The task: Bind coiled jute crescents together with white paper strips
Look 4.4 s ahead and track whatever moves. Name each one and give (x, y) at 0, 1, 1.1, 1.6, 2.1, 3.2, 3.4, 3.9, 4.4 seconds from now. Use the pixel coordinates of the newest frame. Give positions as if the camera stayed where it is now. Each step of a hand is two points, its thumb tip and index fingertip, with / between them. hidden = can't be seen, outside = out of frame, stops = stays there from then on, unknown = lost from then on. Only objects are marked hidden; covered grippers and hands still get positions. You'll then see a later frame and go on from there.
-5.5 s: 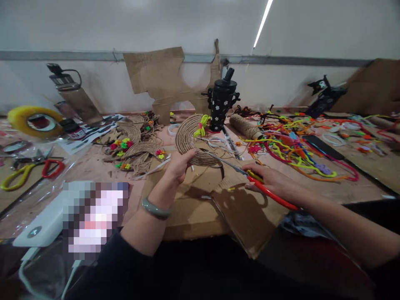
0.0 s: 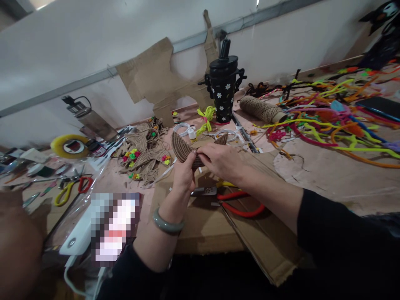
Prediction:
left hand: (196, 151)/(192, 148) (196, 151)/(193, 149) (197, 152)/(194, 148) (199, 153)/(197, 149) (196, 150)/(198, 152) (200, 155)/(197, 153) (200, 154)/(197, 152) (200, 153)/(197, 152) (203, 156)/(198, 152)
right hand: (200, 154)/(198, 154) (204, 153)/(203, 155) (204, 153)/(203, 154) (205, 154)/(205, 154) (206, 155)/(204, 156) (211, 156)/(208, 158) (210, 156)/(208, 157) (210, 156)/(205, 159) (208, 153)/(206, 158)

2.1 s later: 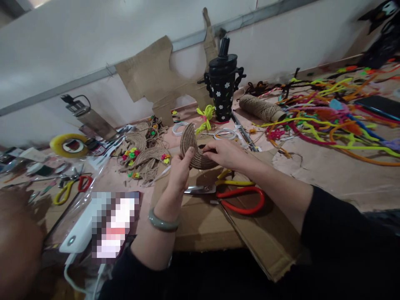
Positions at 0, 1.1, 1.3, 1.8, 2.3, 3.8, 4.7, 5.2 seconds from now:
coiled jute crescent: (194, 155) (192, 154) (192, 155) (192, 153) (190, 153) (185, 152) (179, 150) (180, 150)
large scissors with red and yellow handles: (221, 189) (221, 189) (221, 189) (221, 189) (221, 189) (221, 189) (248, 182) (257, 168)
left hand: (195, 148)/(197, 150) (199, 153)/(196, 151) (199, 153)/(196, 151) (199, 151)/(196, 150) (202, 154)/(198, 150) unknown
right hand: (205, 153)/(203, 155) (210, 154)/(207, 156) (209, 154)/(207, 155) (209, 154)/(204, 157) (207, 151)/(205, 156) (209, 146)/(206, 148) (261, 194)/(249, 176) (250, 178)/(244, 159)

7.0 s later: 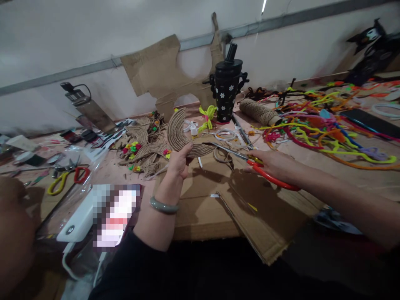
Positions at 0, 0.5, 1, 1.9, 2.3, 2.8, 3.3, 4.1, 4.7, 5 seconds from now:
coiled jute crescent: (182, 146) (178, 144) (181, 144) (191, 150) (190, 154) (189, 153) (188, 152) (192, 153) (197, 154) (201, 157)
large scissors with red and yellow handles: (249, 161) (219, 189) stops
left hand: (193, 144)/(189, 143) (188, 142)/(185, 141) (192, 143)/(188, 142) (194, 142)/(194, 144) (190, 142)/(187, 142) (188, 141)/(186, 141) (190, 141)/(186, 140) (196, 145)/(193, 144) (204, 149)/(200, 146) (209, 152)/(205, 147)
right hand: (244, 168)/(243, 156) (227, 180)/(225, 177) (222, 139)/(221, 143) (206, 148)/(211, 154) (224, 147)/(218, 152) (226, 134)/(221, 134) (204, 135)/(201, 135) (205, 148)/(201, 150) (206, 146)/(203, 147) (204, 149)/(204, 147)

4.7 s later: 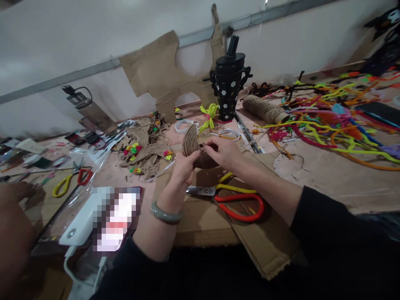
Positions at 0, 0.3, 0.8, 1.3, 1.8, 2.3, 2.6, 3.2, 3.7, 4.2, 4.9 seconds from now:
right hand: (207, 147)/(203, 148) (205, 150)/(205, 148) (207, 144)/(210, 149) (210, 139)/(207, 142) (216, 136)/(214, 138) (210, 143)/(208, 146) (209, 147)/(207, 148) (206, 150)/(204, 151) (206, 151)/(204, 151) (206, 151)/(204, 152) (212, 149)/(210, 151)

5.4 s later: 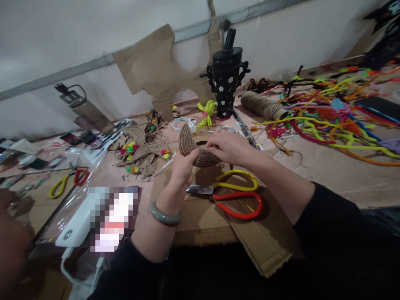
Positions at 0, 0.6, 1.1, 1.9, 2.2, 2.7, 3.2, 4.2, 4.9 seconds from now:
coiled jute crescent: (194, 154) (195, 154) (195, 152) (191, 152) (192, 152) (191, 152) (189, 150) (179, 146) (182, 147)
large scissors with red and yellow handles: (217, 191) (217, 191) (217, 191) (217, 191) (217, 191) (217, 191) (217, 191) (280, 169) (270, 168)
left hand: (201, 149)/(197, 147) (203, 149)/(198, 145) (201, 147)/(197, 145) (198, 147)/(196, 146) (201, 148)/(198, 145) (202, 148)/(201, 147) (196, 145)/(195, 145) (185, 141)/(179, 137) (190, 142)/(187, 139)
right hand: (209, 147)/(207, 150) (210, 148)/(208, 152) (208, 147)/(208, 152) (208, 146)/(215, 154) (207, 148)/(213, 156) (206, 148)/(208, 154) (219, 172)/(221, 174) (272, 182)/(263, 163) (264, 178)/(254, 159)

